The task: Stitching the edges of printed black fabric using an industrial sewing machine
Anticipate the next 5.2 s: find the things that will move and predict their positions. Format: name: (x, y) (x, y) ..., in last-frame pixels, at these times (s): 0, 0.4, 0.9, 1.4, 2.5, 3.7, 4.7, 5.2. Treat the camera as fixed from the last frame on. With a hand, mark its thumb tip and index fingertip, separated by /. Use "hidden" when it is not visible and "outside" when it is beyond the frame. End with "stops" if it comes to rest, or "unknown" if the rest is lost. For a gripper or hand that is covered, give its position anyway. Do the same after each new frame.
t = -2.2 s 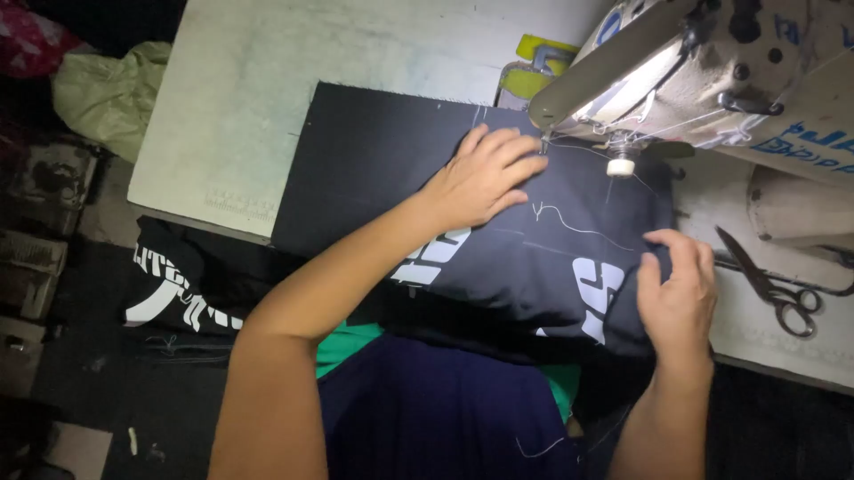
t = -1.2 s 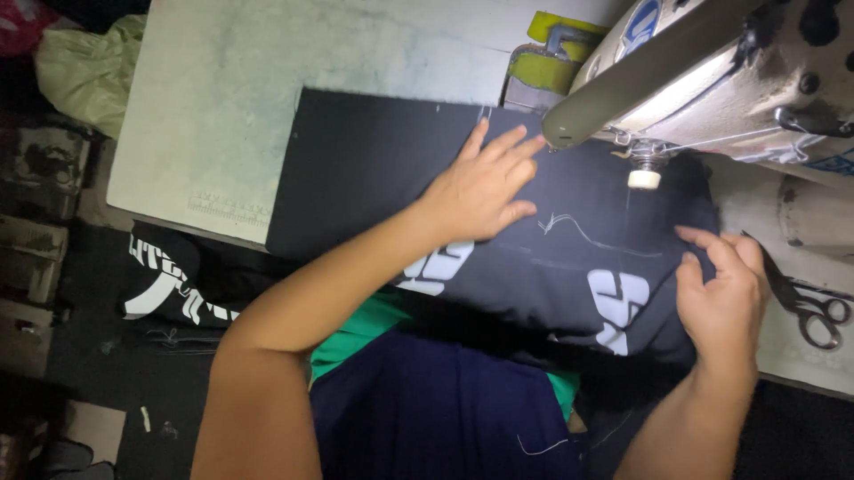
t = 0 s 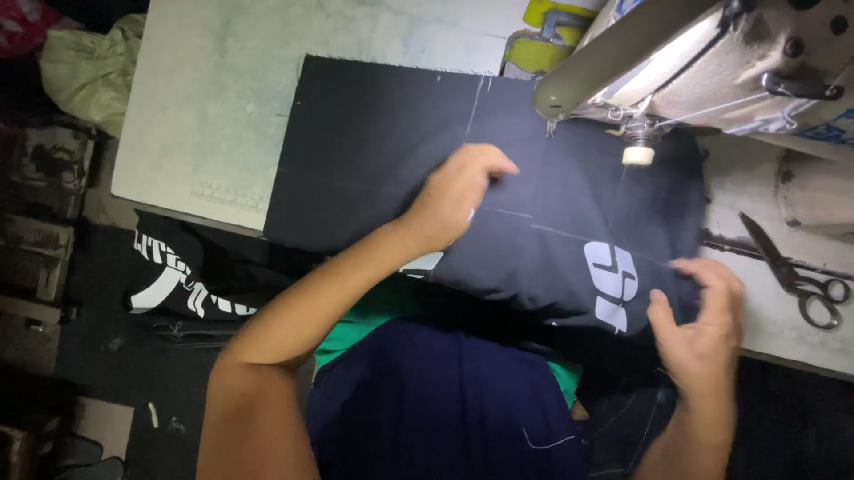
black fabric with white print: (507, 227) (512, 225) (503, 190) (498, 170) (509, 161) (521, 171) (517, 165) (515, 166)
left hand: (480, 171)/(510, 169) (523, 228)/(543, 195) (524, 170)/(543, 165) (510, 225)/(537, 206) (494, 271)/(480, 251) (509, 179)/(542, 167) (513, 279)/(483, 267) (512, 170)/(540, 156)
right hand: (662, 294)/(680, 267) (683, 273)/(670, 243) (691, 218)/(676, 191) (663, 245)/(641, 220) (665, 246)/(677, 189) (566, 214)/(548, 191) (549, 231)/(539, 207) (551, 225)/(538, 203)

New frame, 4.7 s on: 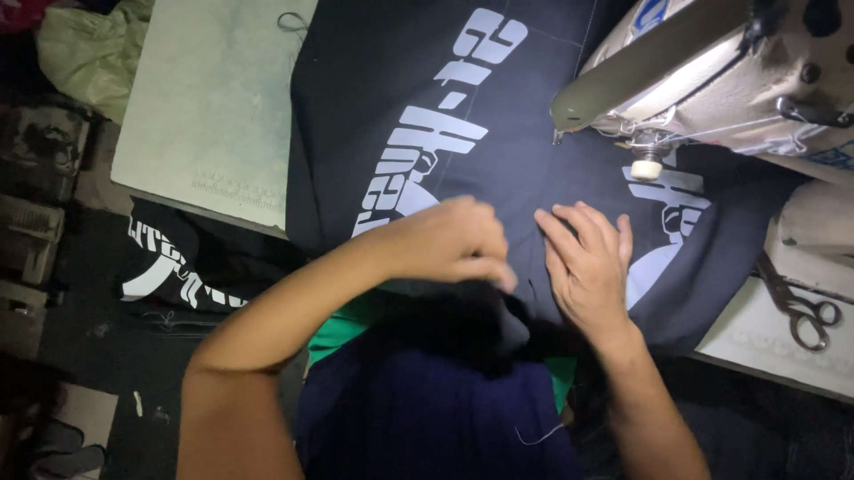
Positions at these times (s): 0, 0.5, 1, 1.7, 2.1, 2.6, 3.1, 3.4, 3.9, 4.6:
black fabric with white print: (520, 173) (518, 174) (508, 154) (501, 147) (505, 141) (497, 128) (492, 125) (495, 120) (478, 104) (462, 90)
left hand: (512, 287)/(483, 273) (515, 177)/(542, 165) (524, 124)/(549, 123) (514, 228)/(518, 219) (507, 220)/(535, 189) (508, 197)/(536, 171) (526, 205)/(542, 187) (528, 188)/(533, 188) (526, 152)/(538, 163) (505, 13)/outside
right hand: (549, 239)/(539, 216) (551, 234)/(539, 211) (565, 174)/(550, 159) (550, 218)/(547, 201) (555, 217)/(545, 205) (564, 191)/(552, 179) (577, 199)/(555, 191) (565, 221)/(546, 202) (596, 186)/(562, 170) (666, 199)/(716, 187)

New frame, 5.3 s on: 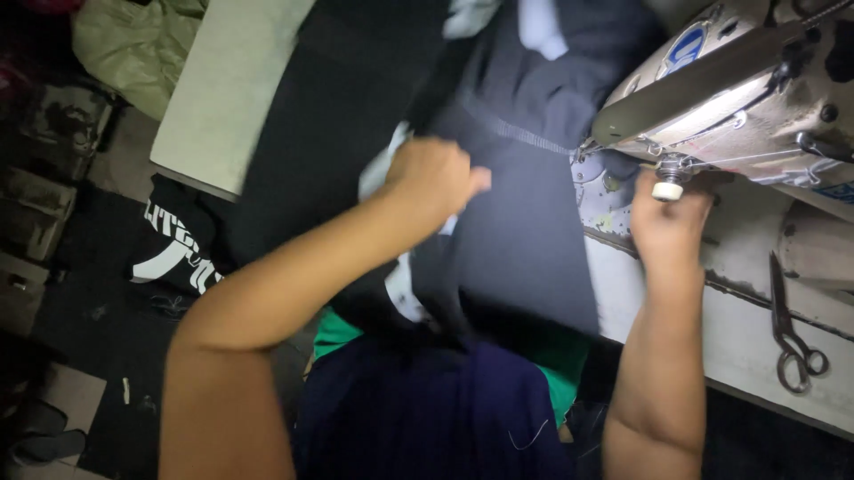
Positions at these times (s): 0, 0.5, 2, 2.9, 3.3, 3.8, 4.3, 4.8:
black fabric with white print: (460, 153) (462, 183) (556, 205) (549, 212) (548, 208) (549, 198) (552, 187) (553, 180)
left hand: (494, 175)/(453, 176) (492, 171)/(506, 144) (549, 219)/(574, 196) (553, 154)/(567, 147) (539, 217)/(563, 200) (547, 204)/(577, 183) (544, 206)/(566, 197) (556, 188)/(585, 167)
right hand: (654, 168)/(650, 171) (669, 267)/(654, 256) (597, 204)/(599, 179) (629, 179)/(620, 145) (576, 236)/(584, 203) (599, 211)/(595, 185) (596, 210)/(589, 185) (606, 207)/(598, 183)

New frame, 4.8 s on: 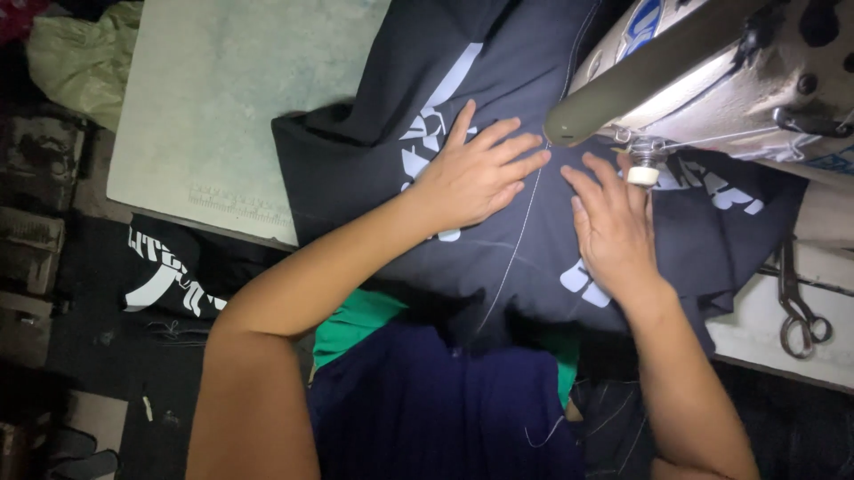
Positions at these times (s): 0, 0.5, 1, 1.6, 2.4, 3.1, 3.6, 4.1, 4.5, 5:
black fabric with white print: (520, 173) (522, 177) (528, 160) (525, 132) (514, 103) (513, 37) (463, 66) (418, 93) (385, 113) (369, 119)
metal scissors: (793, 301) (793, 301) (793, 301) (793, 301) (793, 301) (793, 301) (793, 301) (764, 310) (727, 303) (725, 296)
left hand: (523, 182)/(551, 156) (511, 217)/(537, 192) (514, 211)/(534, 176) (516, 209)/(531, 186) (511, 186)/(522, 187) (539, 76)/(550, 82) unknown
right hand: (578, 197)/(568, 171) (553, 247)/(539, 225) (569, 215)/(555, 198) (576, 204)/(562, 185) (580, 179)/(579, 149) (649, 128)/(653, 92) (746, 187)/(744, 180) (746, 252)/(773, 245) (724, 261)/(756, 254) (725, 259)/(744, 249)

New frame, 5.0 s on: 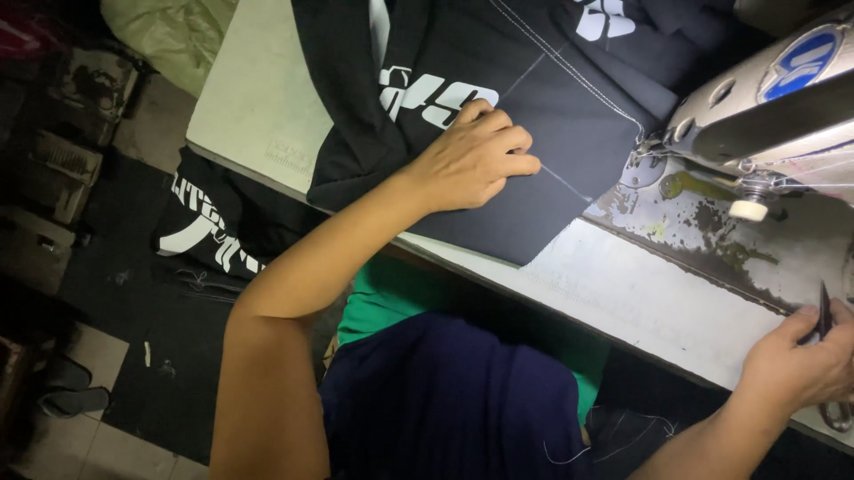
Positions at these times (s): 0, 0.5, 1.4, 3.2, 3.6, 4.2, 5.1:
black fabric with white print: (487, 107) (487, 107) (442, 135) (319, 188) (214, 175) (230, 241) (230, 241)
metal scissors: (827, 347) (826, 347) (669, 243) hidden hidden (741, 251) (741, 251)
left hand: (495, 161)/(527, 172) (496, 123)/(534, 100) (453, 155)/(427, 94) (70, 162)/(76, 171) outside (91, 203)/(11, 188) (791, 339)/(827, 283)
right hand: (811, 310)/(835, 303) (812, 308)/(835, 302) (630, 212)/(650, 225) (487, 227)/(493, 224) (277, 315)/(230, 310) (572, 373)/(565, 344) (762, 440)/(771, 444)

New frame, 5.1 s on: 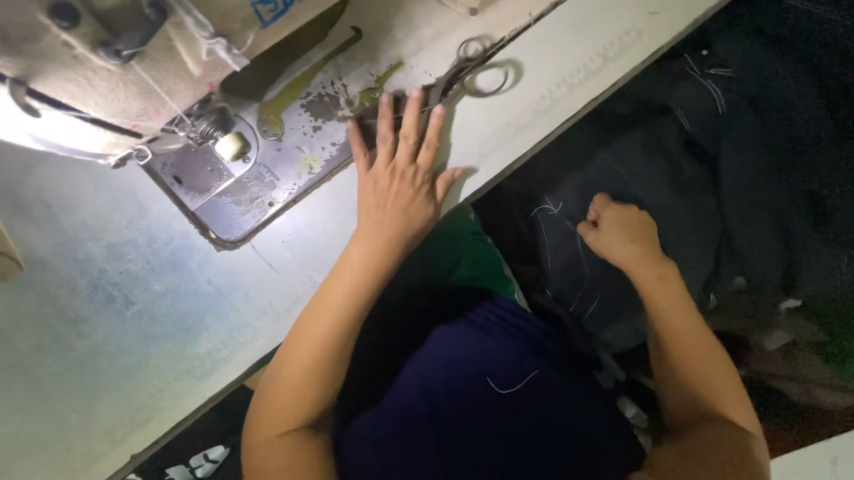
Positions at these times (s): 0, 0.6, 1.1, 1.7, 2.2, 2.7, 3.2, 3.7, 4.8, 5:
black fabric with white print: (614, 253) (481, 368) (204, 217) (191, 212) (73, 248) (68, 239) (80, 242) (197, 306) (311, 243) (316, 230)
metal scissors: (440, 91) (440, 91) (547, 108) (525, 111) stops
left hand: (461, 166)/(441, 106) (422, 343)/(470, 298) (28, 229)/(7, 205) (171, 259)/(164, 255) (60, 317)/(75, 303) (16, 305)/(35, 295) outside outside (287, 207)/(278, 179) (290, 206)/(280, 181)
right hand: (585, 225)/(595, 220) (545, 373)/(534, 351) (498, 112)/(483, 95) (326, 228)/(292, 204) (101, 343)/(75, 354) (7, 333)/outside (70, 261)/(41, 247) (547, 194)/(517, 150) (454, 130)/(474, 97) (411, 119)/(428, 85)

